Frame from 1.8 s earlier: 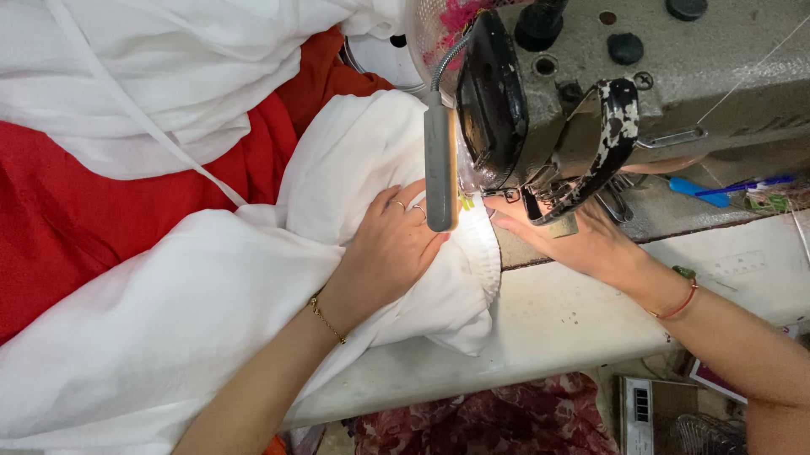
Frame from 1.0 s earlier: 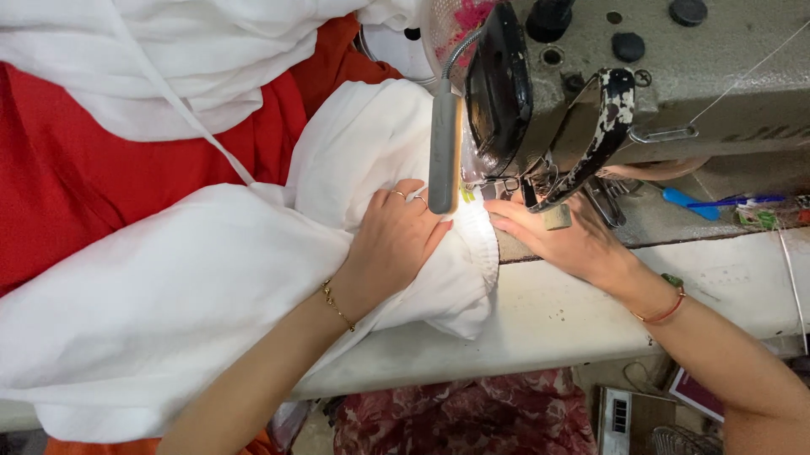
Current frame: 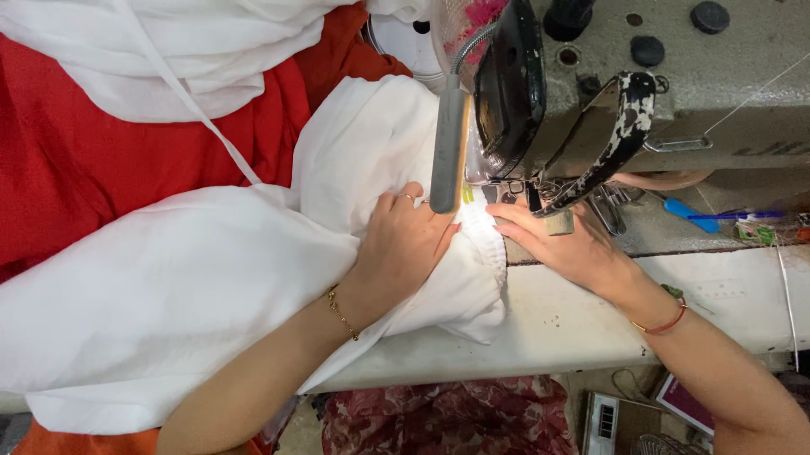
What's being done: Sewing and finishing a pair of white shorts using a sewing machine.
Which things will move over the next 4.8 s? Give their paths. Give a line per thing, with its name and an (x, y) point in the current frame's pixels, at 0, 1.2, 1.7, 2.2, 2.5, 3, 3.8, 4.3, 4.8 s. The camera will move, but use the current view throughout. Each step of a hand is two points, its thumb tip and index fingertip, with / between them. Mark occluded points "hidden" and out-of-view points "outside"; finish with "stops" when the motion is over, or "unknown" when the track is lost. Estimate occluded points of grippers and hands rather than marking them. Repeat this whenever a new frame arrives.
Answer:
white shorts: (323, 253) (318, 246) (332, 263) (337, 259) (340, 257) (342, 253) (342, 252) (340, 253) (351, 264)
left hand: (457, 231)/(447, 221) (455, 229)/(446, 208) (463, 238)/(445, 216) (465, 236)/(449, 212) (465, 238)/(445, 221) (466, 238)/(446, 224) (466, 240)/(446, 225) (466, 241)/(445, 227) (474, 244)/(454, 220)
right hand: (500, 235)/(493, 210) (489, 298)/(482, 275) (519, 290)/(501, 263) (515, 287)/(500, 261) (516, 288)/(500, 264) (513, 291)/(499, 263) (513, 292)/(501, 263) (512, 293)/(501, 265) (536, 279)/(523, 259)

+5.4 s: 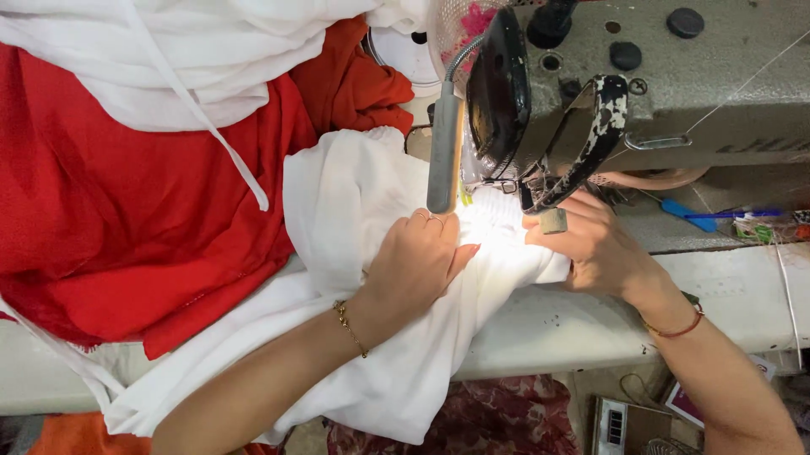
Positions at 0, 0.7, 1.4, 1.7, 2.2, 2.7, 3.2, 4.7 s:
white shorts: (392, 272) (391, 272) (394, 275) (400, 273) (411, 280) (478, 303) (475, 287) (458, 290)
left hand: (475, 253)/(445, 243) (473, 252)/(446, 245) (473, 250)/(445, 242) (470, 248)/(445, 234) (437, 229)/(437, 216) (494, 281)/(443, 238) (474, 313)/(443, 224) (445, 279)/(436, 222)
right hand: (535, 265)/(530, 240) (535, 263)/(528, 240) (533, 266)/(526, 238) (574, 281)/(555, 218) (496, 300)/(464, 279) (584, 245)/(564, 242) (556, 324)/(547, 267) (480, 319)/(463, 284)

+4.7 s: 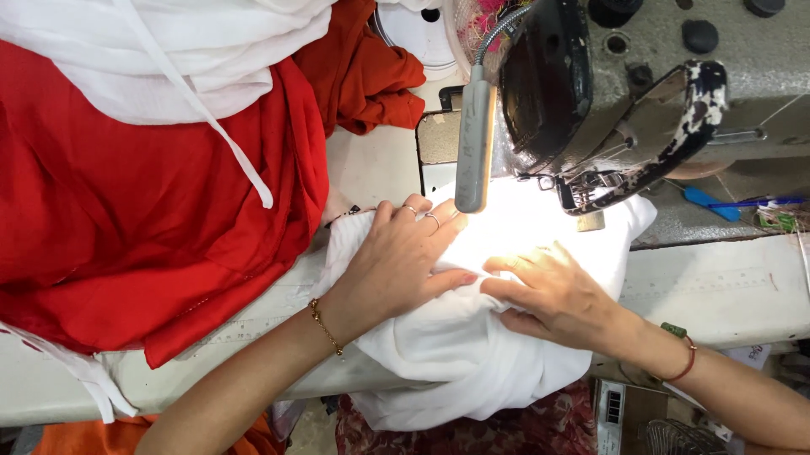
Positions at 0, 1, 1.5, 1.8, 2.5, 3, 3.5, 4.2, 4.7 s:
white shorts: (481, 291) (498, 291) (502, 289) (504, 292) stops
left hand: (468, 279)/(458, 218) (492, 266)/(476, 227) (493, 265)/(476, 222) (493, 264)/(478, 220) (489, 266)/(463, 236) (489, 264)/(461, 233) (492, 261)/(464, 228) (489, 262)/(455, 234) (493, 257)/(462, 232)
right hand: (502, 320)/(485, 284) (519, 283)/(504, 245) (520, 284)/(507, 249) (520, 284)/(510, 250) (523, 281)/(522, 257) (523, 277)/(520, 256) (525, 276)/(522, 253) (527, 276)/(526, 256) (527, 275)/(530, 258)

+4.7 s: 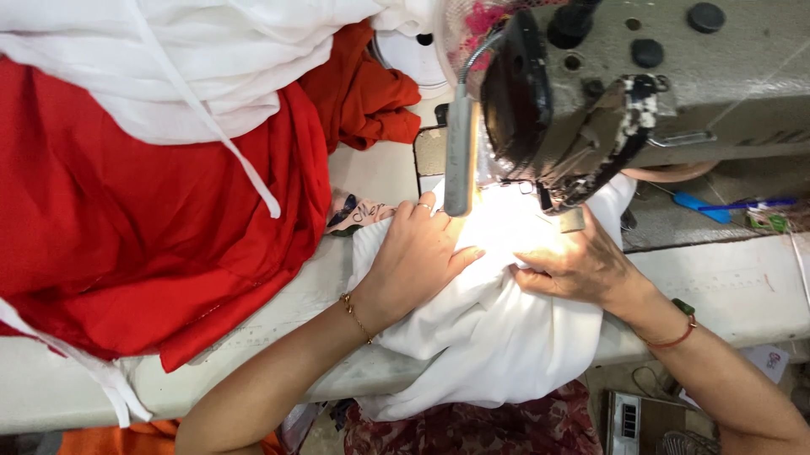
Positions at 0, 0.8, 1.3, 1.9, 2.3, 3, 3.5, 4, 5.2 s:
white shorts: (494, 293) (511, 287) (502, 294) (497, 293) (511, 292) (512, 289) stops
left hand: (483, 256)/(453, 234) (476, 253)/(473, 198) (478, 255)/(466, 204) (473, 253)/(462, 204) (478, 262)/(457, 207) (466, 256)/(454, 221) (465, 252)/(459, 209) (422, 265)/(404, 263) (451, 244)/(440, 226)
right hand: (518, 273)/(520, 256) outside (797, 228)/outside (490, 394)/(448, 359) (612, 320)/(584, 308) (542, 294)/(553, 251) (546, 294)/(546, 250) stops

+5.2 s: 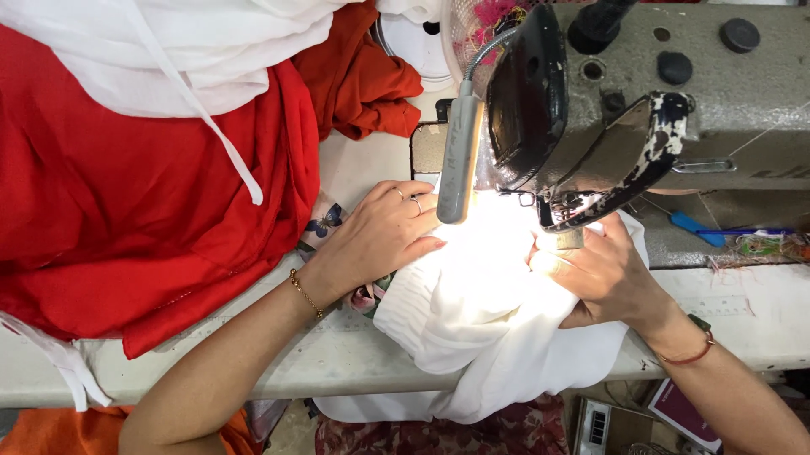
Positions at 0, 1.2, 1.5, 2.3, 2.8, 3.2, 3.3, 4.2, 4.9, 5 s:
white shorts: (504, 301) (503, 302) (503, 302) (504, 304) (516, 303) (542, 300) (542, 300) (570, 301) (555, 299) (558, 295)
left hand: (440, 248)/(430, 228) (440, 246)/(434, 226) (439, 244)/(434, 223) (439, 244)/(436, 224) (439, 253)/(441, 214) (448, 273)/(448, 231) (441, 267)/(446, 232) (460, 204)/(462, 195) (437, 231)/(452, 215) (438, 235)/(450, 215)
right hand: (531, 315)/(538, 264) (534, 303)/(537, 262) (529, 308)/(536, 262) (528, 312)/(534, 260) (571, 291)/(587, 275) (616, 257)/(614, 233) (622, 262)/(607, 232) (636, 252)/(637, 245) (546, 289)/(539, 298) (552, 279)/(547, 280)

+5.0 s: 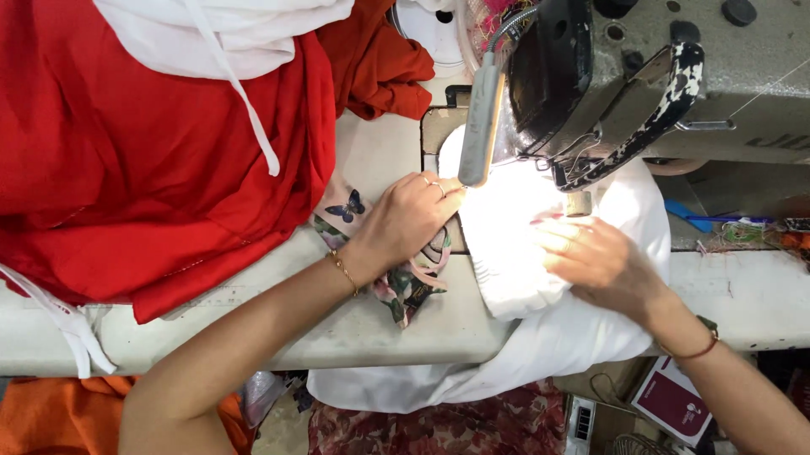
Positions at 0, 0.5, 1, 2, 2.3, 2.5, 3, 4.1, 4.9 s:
left hand: (446, 212)/(459, 194) (452, 213)/(457, 206) (453, 212)/(458, 204) (453, 218)/(463, 204) (453, 218)/(460, 207) (453, 218)/(464, 203) (455, 223)/(463, 203) (460, 239)/(464, 221) (464, 247)/(470, 216)
right hand: (552, 261)/(547, 261) (550, 257)/(552, 236) (546, 259)/(553, 235) (545, 261)/(546, 229) (549, 262)/(548, 230) (547, 261)/(547, 231) (550, 246)/(553, 249) (540, 272)/(506, 247) (503, 252)/(502, 223)

